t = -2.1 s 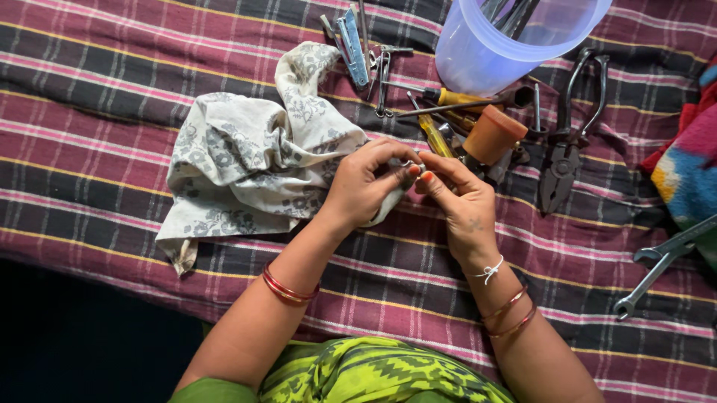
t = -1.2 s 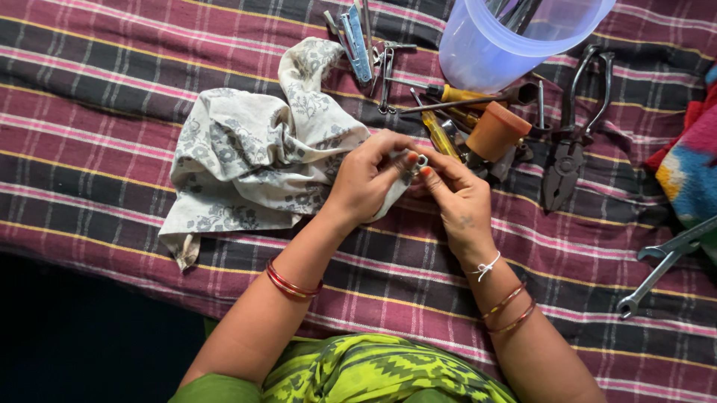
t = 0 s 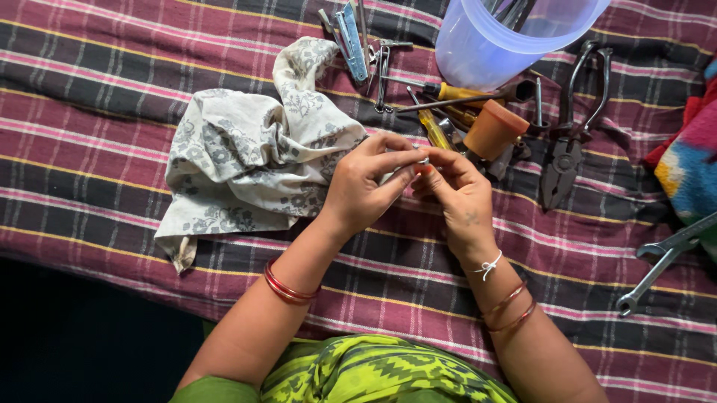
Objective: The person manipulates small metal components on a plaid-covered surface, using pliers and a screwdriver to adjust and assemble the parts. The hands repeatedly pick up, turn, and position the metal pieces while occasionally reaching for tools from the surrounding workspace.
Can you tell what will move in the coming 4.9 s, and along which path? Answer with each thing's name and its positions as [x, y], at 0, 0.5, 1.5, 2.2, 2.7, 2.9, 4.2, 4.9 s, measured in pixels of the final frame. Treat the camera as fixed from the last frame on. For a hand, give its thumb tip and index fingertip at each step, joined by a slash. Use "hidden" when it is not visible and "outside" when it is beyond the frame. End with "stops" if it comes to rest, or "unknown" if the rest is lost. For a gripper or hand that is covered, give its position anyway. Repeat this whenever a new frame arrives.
left hand: [415, 169]/[423, 150] [390, 151]/[392, 127] [389, 156]/[377, 157] [401, 171]/[402, 148] [407, 166]/[408, 131] [407, 167]/[409, 139] [404, 181]/[404, 170] [405, 173]/[403, 160]

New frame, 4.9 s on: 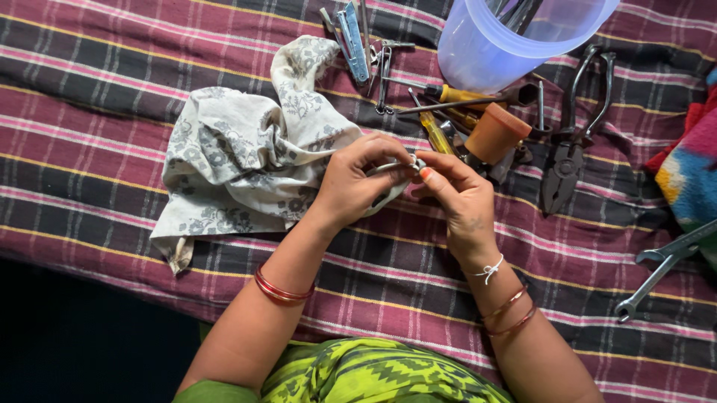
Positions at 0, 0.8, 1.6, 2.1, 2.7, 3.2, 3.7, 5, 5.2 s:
small metal nut: [420, 165] [422, 161] [419, 160] [417, 160] [419, 160] [418, 162] [418, 159] [442, 155] [523, 108]
left hand: [409, 174]/[407, 162] [413, 172]/[410, 158] [404, 166]/[409, 150] [409, 165]/[413, 144] [404, 156]/[405, 142] [410, 174]/[416, 145] [406, 168]/[415, 151] [405, 159]/[402, 152] [410, 164]/[405, 154]
right hand: [428, 172]/[419, 153] [428, 170]/[423, 152] [425, 169]/[419, 152] [425, 170]/[416, 153] [427, 167]/[418, 148] [429, 165]/[423, 150] [427, 167]/[425, 156] [444, 167]/[441, 150] [532, 125]/[525, 115]

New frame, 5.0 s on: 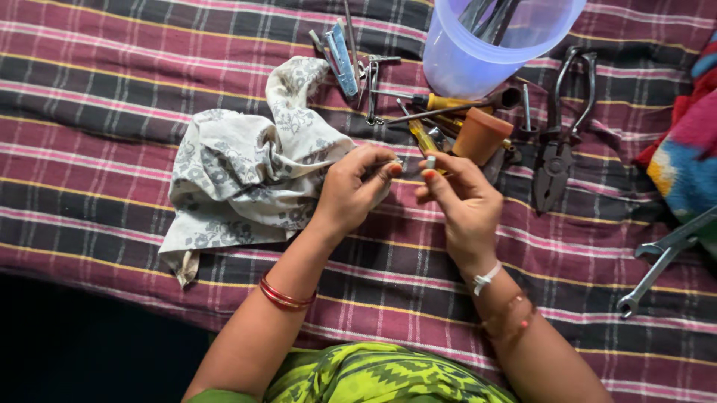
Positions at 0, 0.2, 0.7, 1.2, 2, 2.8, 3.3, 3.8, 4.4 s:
small metal nut: [430, 162] [502, 113] hidden hidden hidden hidden hidden hidden hidden
short metal rod: [527, 107] [527, 107] [527, 107] [527, 107] [541, 100] [401, 184] [403, 188] [399, 178] [398, 185]
left hand: [396, 168]/[393, 162] [401, 173]/[397, 163] [400, 176]/[397, 165] [401, 175]/[397, 165] [400, 173]/[397, 162] [392, 165]/[389, 150] [397, 175]/[400, 168] [410, 205]/[421, 189] [386, 171]/[391, 163]
right hand: [433, 174]/[430, 158] [512, 128]/[505, 119] [538, 28]/[545, 2] [573, 52]/[561, 54] [541, 112]/[540, 105] [404, 211]/[412, 180] [419, 204]/[425, 191] [424, 202]/[428, 194] [420, 199]/[424, 190]

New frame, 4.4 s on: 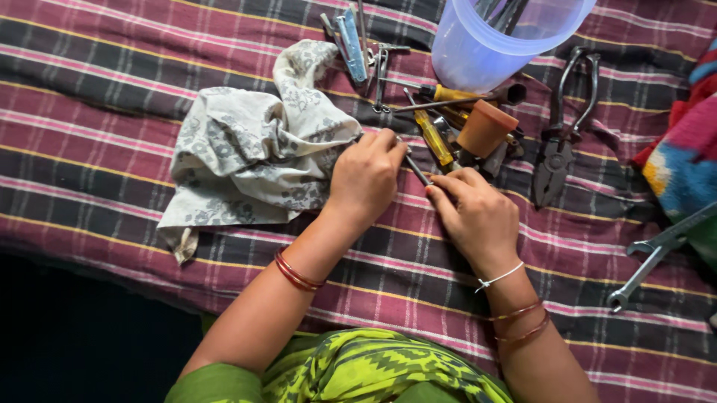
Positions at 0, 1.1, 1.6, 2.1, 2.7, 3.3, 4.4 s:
short metal rod: [414, 168] [416, 168] [417, 163] [425, 169] [418, 162] [423, 163] [434, 164]
left hand: [396, 159]/[401, 152] [394, 157]/[403, 150] [411, 183]/[425, 175] [409, 166]/[414, 158] [417, 188]/[428, 175] [402, 153]/[407, 150] [406, 159]/[411, 146]
right hand: [429, 188]/[433, 180] [428, 184]/[438, 182] [430, 189]/[438, 184] [431, 183]/[442, 181] [432, 186]/[438, 183] [427, 182]/[441, 174] [448, 174]/[457, 159]

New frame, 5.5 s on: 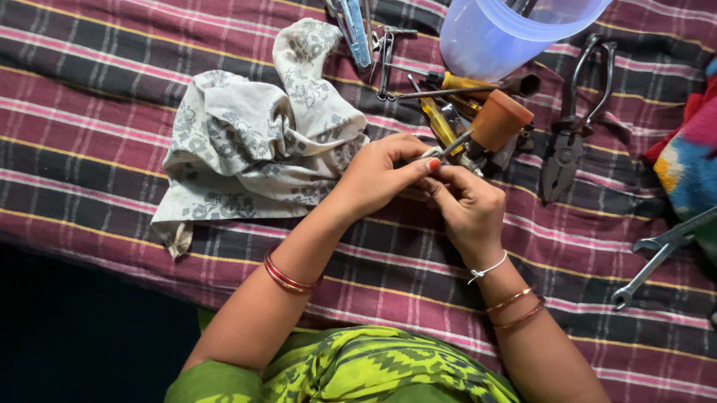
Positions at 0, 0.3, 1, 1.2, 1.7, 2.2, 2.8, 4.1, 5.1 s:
short metal rod: [453, 147] [456, 155] [443, 155] [435, 170] [422, 169] [437, 168] [470, 168] hidden hidden
orange-capped metal part: [497, 122] [497, 122] [497, 122] [497, 122] [497, 122] [497, 122] [497, 122] [497, 122] [538, 118]
left hand: [431, 165]/[434, 158] [420, 177]/[443, 155] [420, 176]/[432, 162] [416, 180]/[431, 170] [416, 151]/[430, 154] [423, 169]/[431, 155] [417, 150]/[420, 142] [425, 159]/[423, 149] [427, 158]/[424, 147]
right hand: [428, 178]/[432, 171] [430, 176]/[442, 175] [446, 168]/[454, 141] [432, 172]/[431, 150] [418, 181]/[425, 178] [415, 183]/[431, 181] [459, 164]/[463, 155] [582, 40]/[586, 35] [528, 122]/[561, 87]

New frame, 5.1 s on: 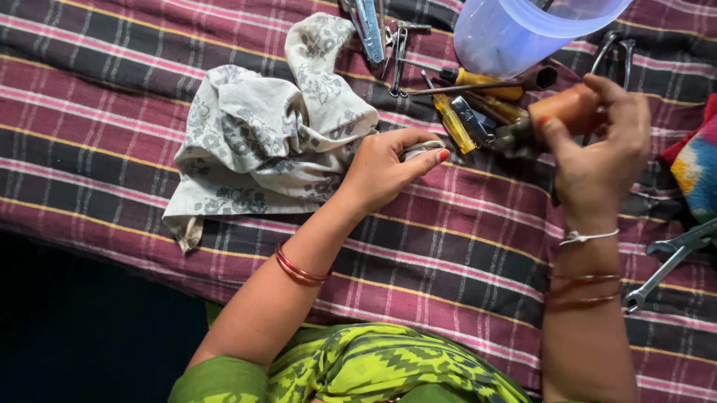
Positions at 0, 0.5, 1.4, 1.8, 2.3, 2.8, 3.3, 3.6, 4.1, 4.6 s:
steel nail clipper: [470, 120] [470, 120] [461, 133] [421, 161] [409, 162] [418, 161] [414, 163] [413, 164] stops
left hand: [440, 155]/[437, 144] [418, 139]/[429, 118] [417, 132]/[421, 115] [410, 125]/[410, 109] [389, 133]/[397, 122] [405, 164]/[411, 139] [408, 170]/[416, 149] stops
right hand: [545, 121]/[581, 84] [491, 143]/[498, 136] [489, 134]/[490, 140] [431, 166]/[441, 165] [426, 181]/[433, 170] [429, 176]/[442, 163] [424, 170]/[425, 155] [426, 169]/[430, 161] [424, 167]/[436, 155] [419, 166]/[436, 148]

